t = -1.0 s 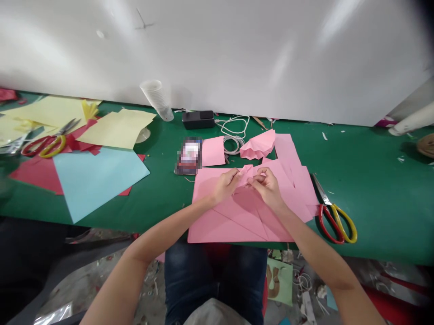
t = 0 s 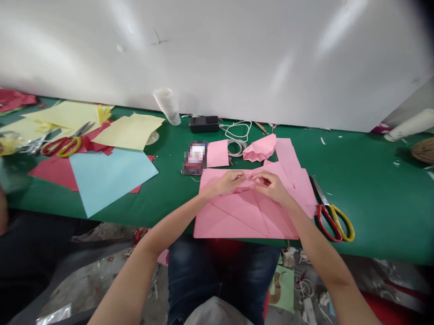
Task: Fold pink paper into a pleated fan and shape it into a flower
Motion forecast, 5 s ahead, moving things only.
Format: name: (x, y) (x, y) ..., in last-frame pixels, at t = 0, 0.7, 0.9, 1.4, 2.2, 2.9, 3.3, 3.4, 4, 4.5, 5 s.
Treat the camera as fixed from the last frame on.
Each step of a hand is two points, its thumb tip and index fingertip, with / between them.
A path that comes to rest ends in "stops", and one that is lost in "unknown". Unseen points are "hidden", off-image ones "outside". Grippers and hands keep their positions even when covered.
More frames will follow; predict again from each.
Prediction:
small folded pink paper piece: (249, 179) (248, 180) (250, 180) (252, 175) (254, 173) (251, 171) (251, 172) (251, 173) (250, 173) (254, 173) (256, 173)
left hand: (249, 175)/(239, 182) (250, 177)/(239, 185) (249, 176)/(240, 185) (250, 184)/(251, 175) (248, 178)/(246, 176) (248, 175)/(244, 175) (247, 176)/(243, 177) (246, 177)/(243, 177) (246, 177)/(243, 178) (250, 177)/(240, 180) (250, 176)/(241, 177)
right hand: (251, 185)/(251, 181) (251, 183)/(251, 185) (252, 179)/(252, 181) (259, 174)/(258, 176) (263, 171)/(262, 176) (255, 174)/(260, 175) (256, 172)/(259, 176) (256, 172)/(259, 176) (256, 172)/(260, 177) (255, 174)/(267, 173) (254, 176)/(265, 166)

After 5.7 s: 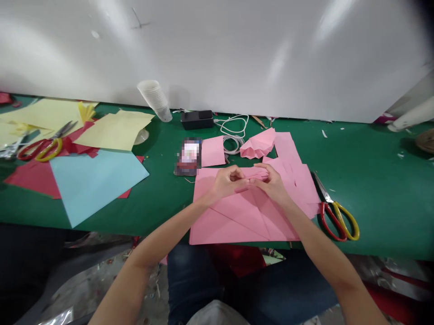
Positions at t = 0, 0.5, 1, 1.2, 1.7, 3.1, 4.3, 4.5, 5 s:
left hand: (251, 180)/(241, 179) (251, 177)/(243, 175) (247, 174)/(243, 174) (246, 176)/(248, 172) (245, 180)/(247, 181) (248, 179)/(249, 177) (253, 187)/(257, 179) (252, 186)/(257, 176) (253, 186)/(259, 175)
right hand: (250, 179)/(255, 165) (254, 175)/(259, 168) (254, 174)/(261, 166) (253, 175)/(260, 163) (250, 182)/(251, 174) (251, 183)/(253, 181) (254, 184)/(254, 184) (253, 180)/(253, 180) (252, 178)/(253, 180)

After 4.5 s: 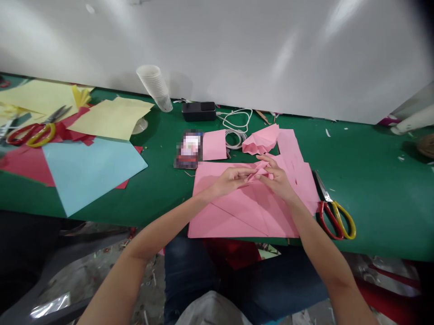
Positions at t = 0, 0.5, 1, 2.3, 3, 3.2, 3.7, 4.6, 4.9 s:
left hand: (255, 183)/(260, 173) (255, 182)/(261, 172) (255, 185)/(261, 170) (254, 178)/(250, 170) (253, 175)/(249, 168) (251, 169)/(250, 172) (255, 177)/(254, 171) (256, 176)/(254, 176) (254, 175)/(253, 167)
right hand: (255, 176)/(254, 177) (255, 174)/(255, 177) (254, 173)/(257, 176) (261, 168)/(266, 155) (257, 169)/(264, 157) (257, 170)/(265, 162) (256, 172)/(264, 164) (255, 176)/(261, 166) (257, 172)/(262, 162)

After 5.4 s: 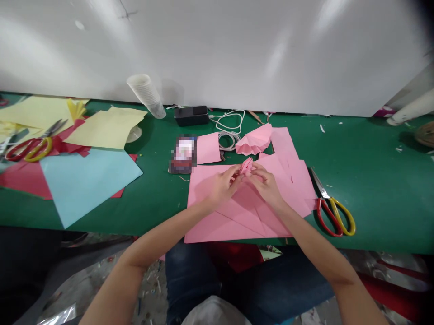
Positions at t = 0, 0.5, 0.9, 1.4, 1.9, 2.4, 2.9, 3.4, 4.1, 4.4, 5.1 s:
small folded pink paper piece: (247, 168) (248, 169) (251, 170) (253, 170) (253, 172) (248, 181) (240, 171) (243, 171) (234, 169) (237, 172) (239, 175)
left hand: (243, 175)/(245, 168) (246, 179)/(248, 168) (248, 181)/(247, 167) (250, 185)/(244, 176) (243, 184)/(246, 191) (235, 179)/(241, 182) (240, 172)/(243, 166) (242, 173)/(237, 173) (232, 161)/(232, 170) unknown
right hand: (246, 174)/(244, 176) (247, 173)/(248, 174) (251, 170)/(260, 164) (247, 174)/(257, 157) (272, 158)/(270, 154) (249, 175)/(244, 171) (245, 176)/(248, 172) (249, 175)/(250, 173) (235, 188)/(232, 172) (241, 181)/(242, 168) (246, 176)/(245, 178)

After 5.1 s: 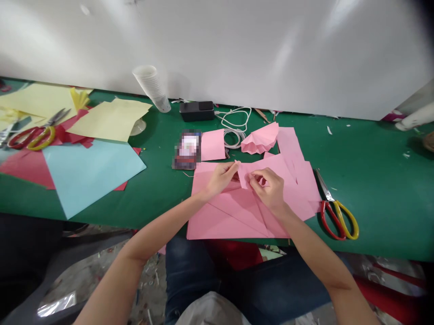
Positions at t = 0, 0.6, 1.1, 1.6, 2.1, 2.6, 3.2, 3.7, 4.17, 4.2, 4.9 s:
right hand: (252, 176)/(251, 178) (251, 180)/(245, 172) (251, 183)/(242, 178) (250, 182)/(240, 177) (249, 183)/(240, 176) (248, 183)/(239, 178) (250, 179)/(244, 170) (249, 181)/(241, 170) (248, 181)/(241, 172) (248, 181)/(241, 172) (250, 182)/(242, 176)

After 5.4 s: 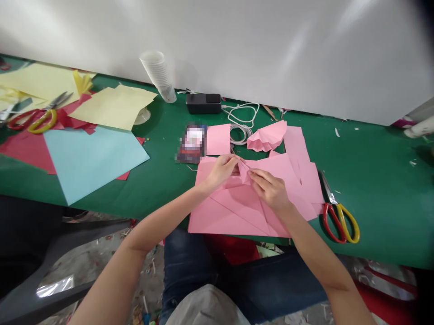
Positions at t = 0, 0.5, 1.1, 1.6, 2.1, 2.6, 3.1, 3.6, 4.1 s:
left hand: (239, 158)/(246, 163) (249, 164)/(246, 165) (253, 170)/(248, 161) (248, 166)/(240, 155) (249, 169)/(247, 153) (253, 171)/(249, 154) (252, 169)/(248, 156) (251, 168)/(246, 158) (251, 170)/(244, 159)
right hand: (254, 180)/(246, 174) (253, 179)/(250, 175) (254, 174)/(261, 170) (253, 175)/(255, 171) (252, 177)/(253, 169) (258, 169)/(258, 174) (259, 171)/(257, 170) (257, 171)/(259, 173) (255, 174)/(256, 175)

